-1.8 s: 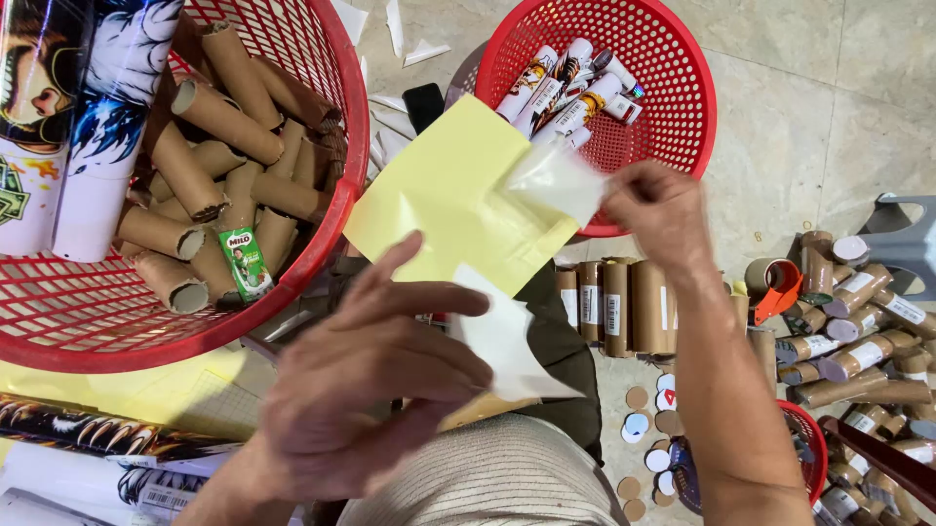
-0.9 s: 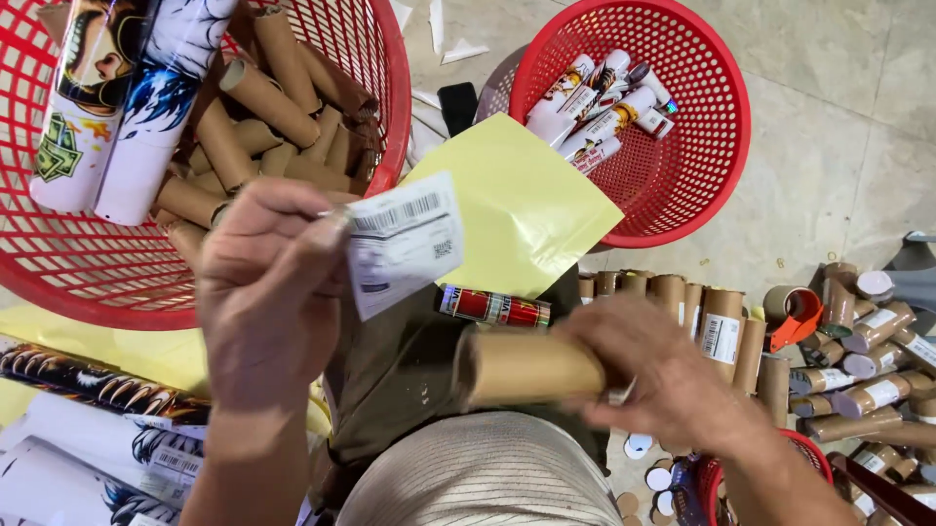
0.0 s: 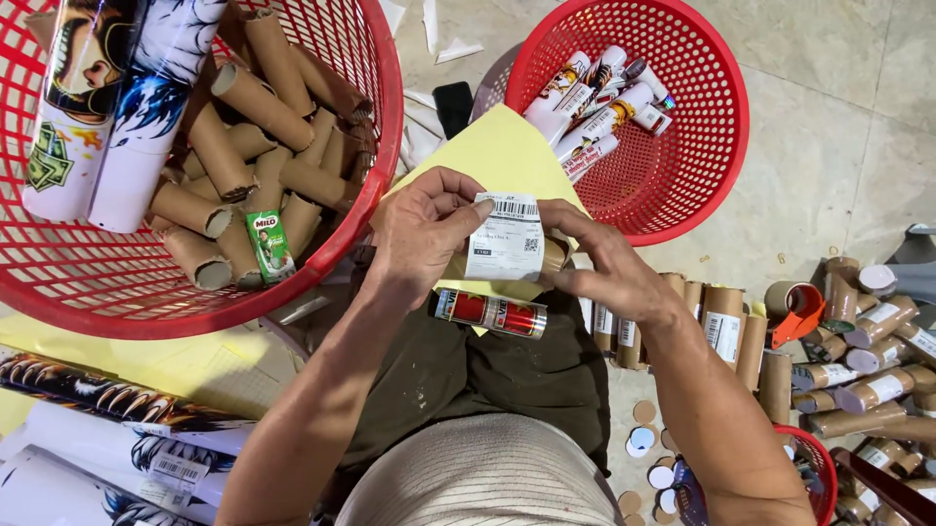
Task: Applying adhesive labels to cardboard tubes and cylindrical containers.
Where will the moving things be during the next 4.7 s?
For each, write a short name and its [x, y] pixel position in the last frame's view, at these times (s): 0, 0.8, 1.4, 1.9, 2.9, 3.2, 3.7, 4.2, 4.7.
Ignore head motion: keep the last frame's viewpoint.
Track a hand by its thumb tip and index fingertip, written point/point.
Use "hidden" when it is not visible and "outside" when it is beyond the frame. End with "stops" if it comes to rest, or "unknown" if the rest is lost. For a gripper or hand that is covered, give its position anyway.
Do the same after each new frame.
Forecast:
white barcode shipping label: [505, 237] [513, 228] [513, 233] [516, 232] [511, 242] [512, 245] [515, 260] [519, 255] [510, 244]
brown cardboard tube: [505, 257] [498, 237] [500, 245] [502, 247] [498, 254] [502, 254] [501, 262] [511, 255] [523, 243]
left hand: [485, 208]/[480, 197] [443, 271]/[434, 191] [460, 282]/[465, 232] [467, 279]/[492, 212] [458, 264]/[470, 221] [456, 263]/[477, 202] [461, 266]/[480, 229] [501, 329]/[501, 199] [493, 282]/[485, 219]
right hand: [546, 289]/[521, 219] [522, 236]/[520, 230] [517, 241]/[569, 178] [504, 272]/[544, 196] [499, 285]/[555, 195] [501, 291]/[508, 227] [509, 301]/[515, 233] [522, 291]/[538, 210] [524, 249]/[541, 200]

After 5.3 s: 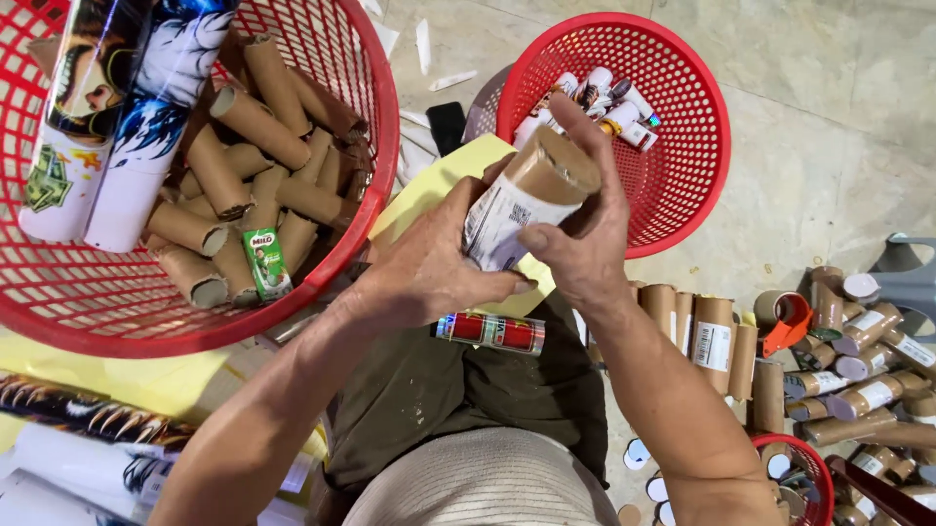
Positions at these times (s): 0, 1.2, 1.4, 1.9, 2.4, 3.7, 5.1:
white barcode shipping label: [509, 222] [524, 202] [548, 203] [401, 399] [475, 411] stops
brown cardboard tube: [524, 205] [525, 204] [545, 209] [406, 386] [465, 411] stops
yellow paper sheet: [446, 190] [446, 190] [446, 190] [446, 190] [446, 190] [497, 219] [487, 247]
shiny red sticker roll: [490, 330] [490, 330] [490, 330] [481, 330] [485, 281] hidden hidden
left hand: [527, 285]/[496, 185] [457, 170]/[473, 182] [487, 183]/[516, 181] [404, 416]/[373, 371] [452, 366]/[452, 314] [486, 281]/[482, 266] [472, 331]/[474, 297]
right hand: [521, 230]/[557, 100] [482, 266]/[526, 140] [547, 186]/[542, 126] [494, 359]/[489, 307] [500, 305]/[500, 266] [516, 310]/[523, 268] [501, 336]/[509, 295]

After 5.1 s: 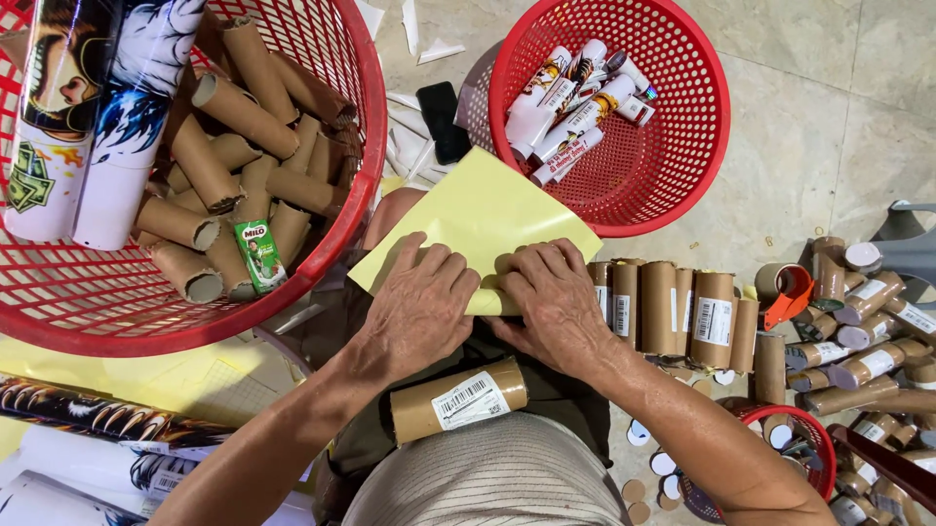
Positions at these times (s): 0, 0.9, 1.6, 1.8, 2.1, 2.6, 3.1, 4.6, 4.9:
yellow paper sheet: [477, 234] [481, 236] [503, 259] [505, 258] [509, 251] [515, 239] [504, 227] [409, 153] [414, 149]
left hand: [465, 320]/[467, 286] [468, 299]/[453, 269] [477, 329]/[471, 282] [481, 304]/[463, 273] [490, 285]/[480, 244] [501, 275]/[493, 214] [502, 240]/[502, 244] [407, 112]/[414, 131] [418, 117]/[430, 136]
right hand: [496, 324]/[502, 282] [488, 314]/[491, 263] [523, 315]/[519, 278] [524, 304]/[527, 259] [524, 296]/[525, 258] [532, 278]/[536, 243] [523, 250]/[528, 225] [475, 241]/[473, 223] [470, 242]/[474, 194]

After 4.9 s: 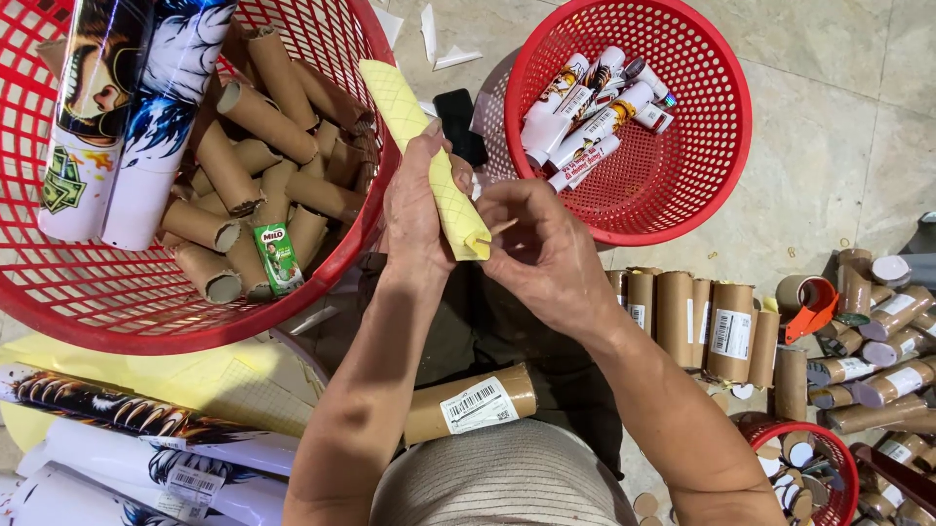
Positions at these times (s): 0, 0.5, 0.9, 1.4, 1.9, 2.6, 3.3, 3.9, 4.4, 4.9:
brown cardboard tube: [468, 405] [468, 405] [468, 405] [468, 405] [457, 395] [561, 285] [550, 266] [567, 261] [568, 266] [569, 273]
yellow paper sheet: [427, 161] [404, 161] [393, 159] [427, 159] [145, 230] [558, 244] [561, 266] [582, 262] [587, 281] [573, 268]
left hand: [431, 127]/[443, 145] [413, 134]/[433, 147] [398, 134]/[416, 145] [441, 147]/[458, 152] [184, 249]/[232, 237] [582, 267]/[571, 219] [590, 317]/[575, 200] [578, 294]/[584, 231] [587, 271]/[593, 228] [570, 257]/[573, 235]
right hand: [480, 252]/[486, 204] [496, 248]/[508, 229] [489, 249]/[483, 249] [487, 250]/[490, 246] [477, 430]/[462, 375] [518, 297]/[545, 246] [522, 297]/[561, 246] [556, 297]/[599, 191] [554, 269]/[585, 262] [654, 233]/[651, 223]

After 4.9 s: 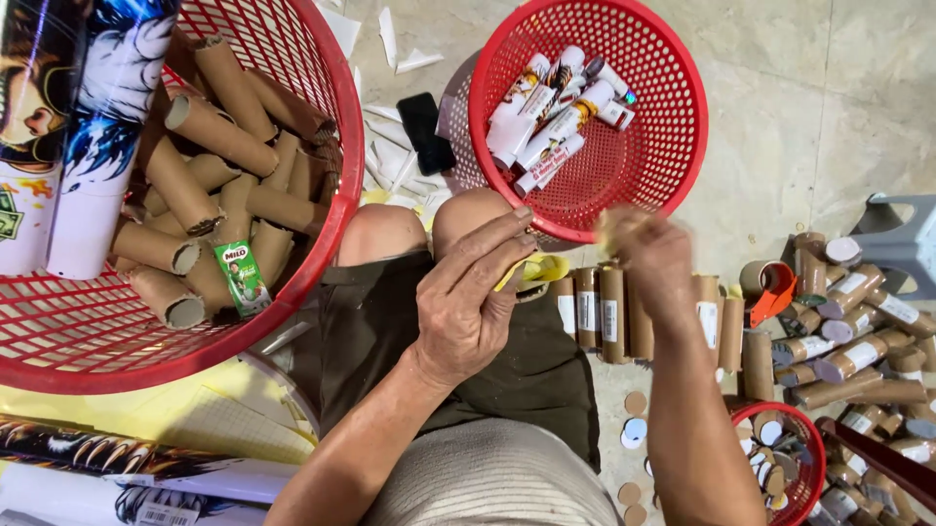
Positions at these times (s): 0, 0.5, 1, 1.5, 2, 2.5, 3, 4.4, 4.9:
white barcode shipping label: hidden hidden hidden hidden [434, 286] [505, 265] [757, 222] hidden hidden
brown cardboard tube: [526, 278] [522, 276] [524, 268] [515, 279] [418, 279] [493, 251] [757, 222] hidden hidden
yellow paper sheet: [532, 272] [527, 269] [525, 266] [517, 274] [341, 271] [402, 196] hidden hidden hidden
left hand: [529, 261]/[529, 239] [521, 260]/[513, 240] [533, 289]/[526, 262] [510, 293]/[524, 240] [332, 279]/[351, 234] [457, 209]/[442, 160] [376, 264]/[366, 247] unknown
right hand: [616, 229]/[612, 219] [558, 287]/[548, 256] [534, 293]/[540, 266] [526, 283]/[534, 198] [453, 292]/[499, 226] [530, 297]/[563, 235] [738, 242]/[750, 253] [615, 171]/[628, 148] [603, 147]/[630, 120]

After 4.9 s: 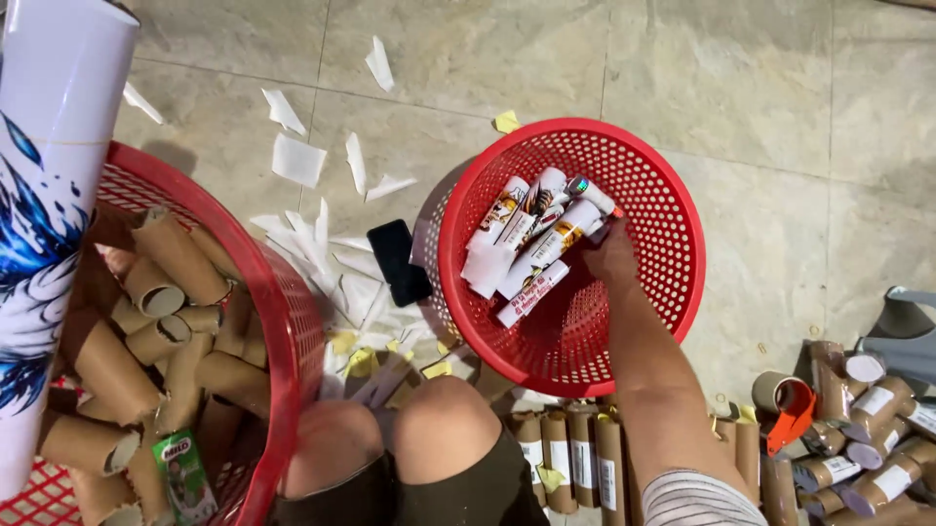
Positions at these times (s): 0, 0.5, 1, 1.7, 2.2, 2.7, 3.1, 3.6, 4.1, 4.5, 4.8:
short white and red printed roll: [603, 231] [577, 254] outside outside outside outside outside outside outside outside outside
right hand: [586, 249]/[614, 219] [572, 278]/[583, 278] outside outside outside outside outside outside/[402, 502] outside/[424, 498] outside outside

